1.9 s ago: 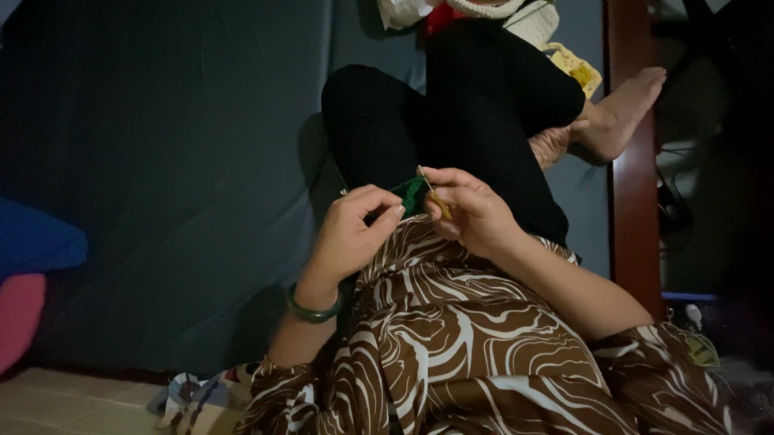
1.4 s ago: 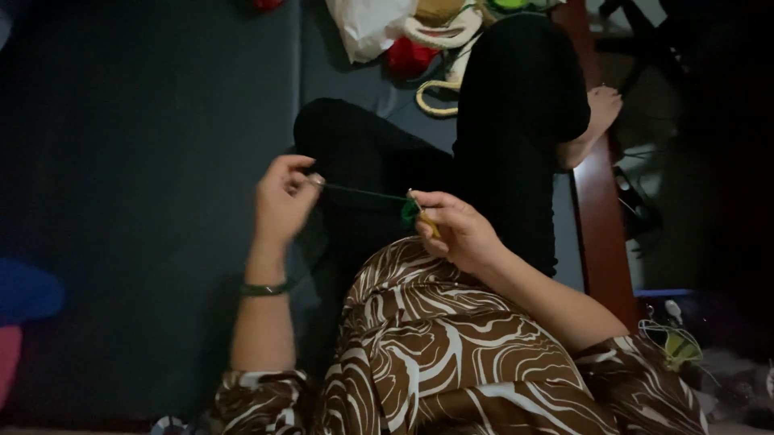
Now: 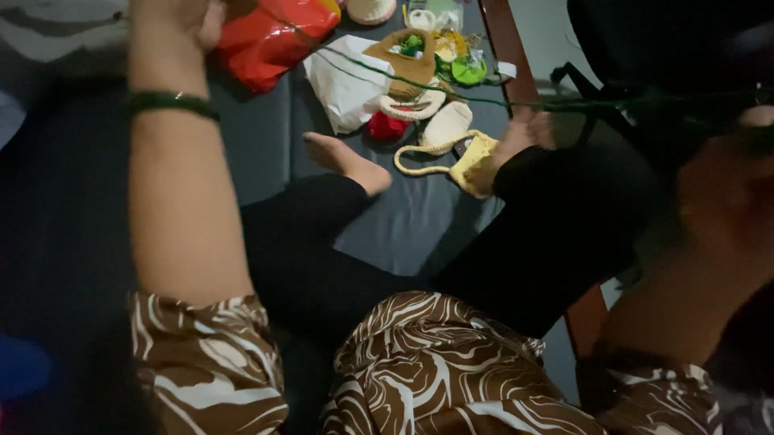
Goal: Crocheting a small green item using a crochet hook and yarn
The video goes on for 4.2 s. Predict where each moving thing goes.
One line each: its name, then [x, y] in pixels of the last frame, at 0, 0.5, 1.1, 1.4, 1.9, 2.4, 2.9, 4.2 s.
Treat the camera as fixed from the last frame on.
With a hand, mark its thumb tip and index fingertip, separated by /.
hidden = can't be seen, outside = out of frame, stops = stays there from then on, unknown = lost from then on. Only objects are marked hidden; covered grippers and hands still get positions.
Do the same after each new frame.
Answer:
yellow-handled crochet hook: [606, 219] [660, 190] [478, 216] [473, 238] [464, 238] [460, 241] [466, 237] [455, 253]
small green crochet piece with yarn: [726, 127] [641, 178] [459, 215] [448, 227] [449, 229] [448, 234] [446, 238] [430, 242]
right hand: [762, 142]/[757, 163] [689, 162]/[685, 145] [489, 205]/[465, 184] [480, 229]/[459, 204] [474, 232]/[454, 211] [469, 241]/[452, 222] [476, 239]/[463, 217] [465, 253]/[442, 239]

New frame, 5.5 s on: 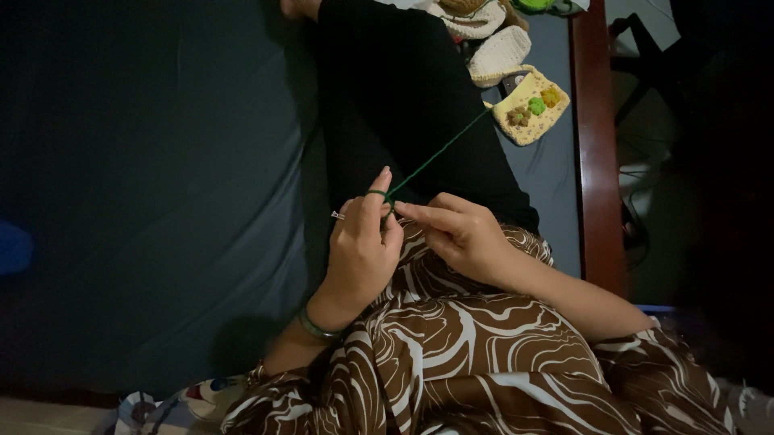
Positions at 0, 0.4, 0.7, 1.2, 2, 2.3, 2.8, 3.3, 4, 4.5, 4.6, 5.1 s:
yellow-handled crochet hook: hidden hidden hidden hidden [438, 213] [423, 210] [429, 214] [437, 219] [422, 217] stops
small green crochet piece with yarn: [391, 209] [394, 211] [398, 207] [396, 208] [403, 199] [405, 198] [402, 203] [388, 212] [403, 213] stops
left hand: [386, 208]/[389, 169] [390, 206]/[397, 171] [389, 202]/[402, 167] [396, 207]/[391, 170] [403, 202]/[387, 170] [410, 203]/[400, 191] [401, 213]/[361, 154] [393, 210]/[367, 155] [407, 210]/[411, 172] [402, 216]/[386, 163] stops
right hand: [428, 224]/[402, 205] [427, 224]/[404, 209] [430, 224]/[405, 214] [428, 220]/[411, 211] [433, 213]/[415, 199] [431, 215]/[420, 199] [433, 213]/[414, 193] [436, 226]/[411, 206] [431, 221]/[419, 211] [430, 224]/[414, 206] stops

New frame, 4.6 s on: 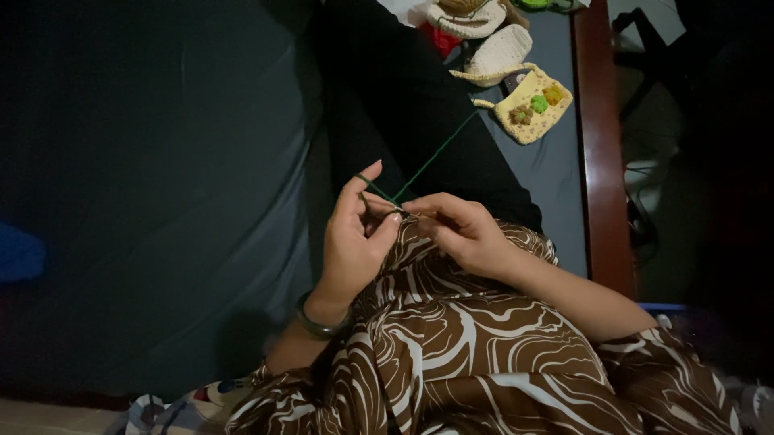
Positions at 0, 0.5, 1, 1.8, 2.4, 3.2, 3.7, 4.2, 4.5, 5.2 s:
small green crochet piece with yarn: [399, 213] [399, 212] [392, 221] [388, 224] [395, 220] [400, 207] [410, 205] [394, 210] [392, 209] [400, 210]
left hand: [397, 218]/[378, 165] [395, 220]/[376, 170] [392, 225]/[377, 177] [392, 216]/[394, 183] [397, 213]/[403, 190] [401, 206]/[391, 180] [411, 214]/[373, 166] [393, 214]/[353, 161] [387, 211]/[351, 160] [399, 216]/[374, 168]

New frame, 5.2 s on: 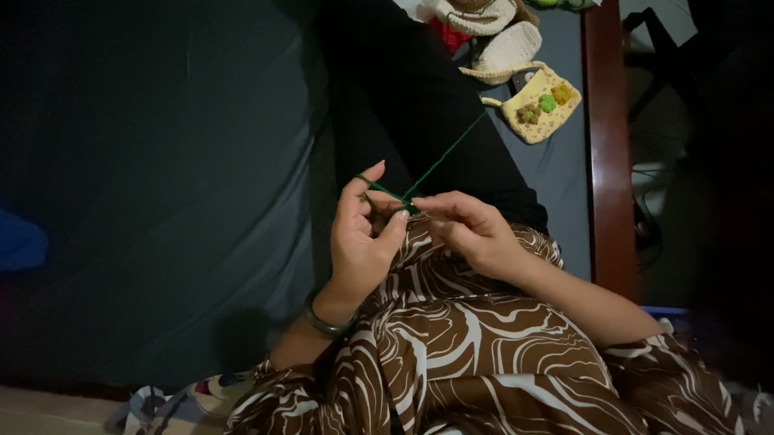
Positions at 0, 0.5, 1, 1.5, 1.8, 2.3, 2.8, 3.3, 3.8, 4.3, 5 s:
small green crochet piece with yarn: [406, 209] [396, 216] [397, 218] [406, 210] [417, 203] [399, 208] [405, 211] [395, 216] [392, 221] [401, 218] [413, 208]
left hand: [405, 215]/[381, 166] [397, 216]/[382, 176] [401, 213]/[397, 187] [409, 205]/[402, 185] [420, 213]/[392, 178] [399, 209]/[362, 161] [404, 216]/[375, 166] [400, 218]/[379, 175] [396, 216]/[388, 182] [406, 208]/[405, 185] [417, 209]/[412, 191]
right hand: [440, 224]/[418, 202] [438, 229]/[411, 211] [437, 227]/[414, 212] [441, 221]/[421, 207] [440, 216]/[427, 201] [438, 213]/[412, 195] [441, 222]/[415, 199] [442, 230]/[413, 210] [438, 230]/[413, 214] [440, 228]/[421, 219] [440, 218]/[429, 208]

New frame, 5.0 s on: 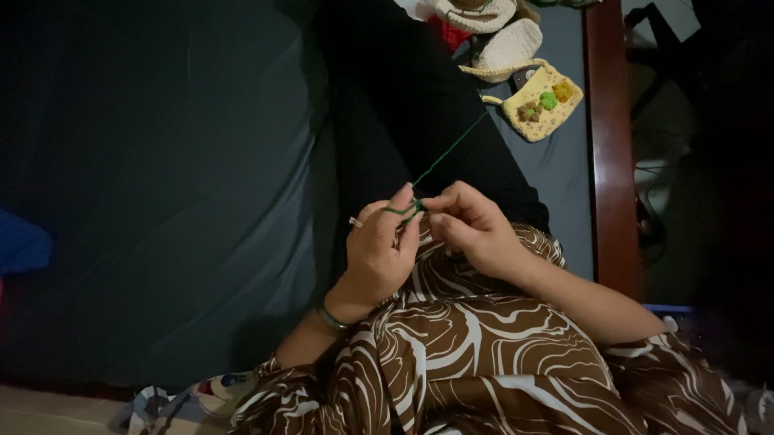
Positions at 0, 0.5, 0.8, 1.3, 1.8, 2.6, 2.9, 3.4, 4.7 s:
small green crochet piece with yarn: [414, 209] [405, 206] [397, 210] [404, 211] [395, 217] [397, 221] [406, 212] [415, 206] [409, 214]
left hand: [417, 209]/[411, 191] [406, 212]/[367, 160] [399, 210]/[364, 160] [404, 216]/[373, 167] [397, 218]/[374, 173] [399, 216]/[402, 185] [405, 206]/[406, 182] [419, 214]/[384, 166] [407, 219]/[384, 168]
right hand: [441, 218]/[430, 208] [439, 213]/[417, 193] [438, 220]/[413, 199] [441, 225]/[417, 203] [438, 229]/[410, 212] [435, 227]/[416, 218] [441, 220]/[422, 213] [439, 219]/[430, 200] [440, 223]/[415, 202]

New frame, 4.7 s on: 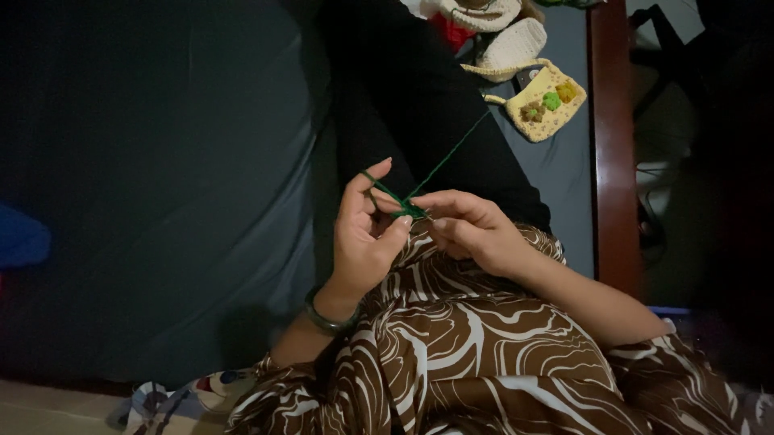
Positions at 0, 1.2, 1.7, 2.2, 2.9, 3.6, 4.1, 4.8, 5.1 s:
small green crochet piece with yarn: [411, 211] [404, 213] [404, 214] [404, 214] [398, 220] [401, 219] [408, 205] [420, 206] [412, 206]
left hand: [409, 217]/[386, 164] [405, 220]/[381, 167] [406, 220]/[385, 167] [405, 219]/[383, 167] [399, 220]/[396, 182] [395, 218]/[412, 190] [407, 210]/[396, 171] [417, 213]/[415, 195] [413, 212]/[376, 160]
right hand: [443, 221]/[417, 199] [439, 223]/[426, 217] [438, 223]/[419, 206] [438, 223]/[414, 204] [442, 231]/[415, 217] [438, 229]/[418, 223] [444, 219]/[423, 210] [443, 220]/[435, 209] [439, 215]/[425, 198]

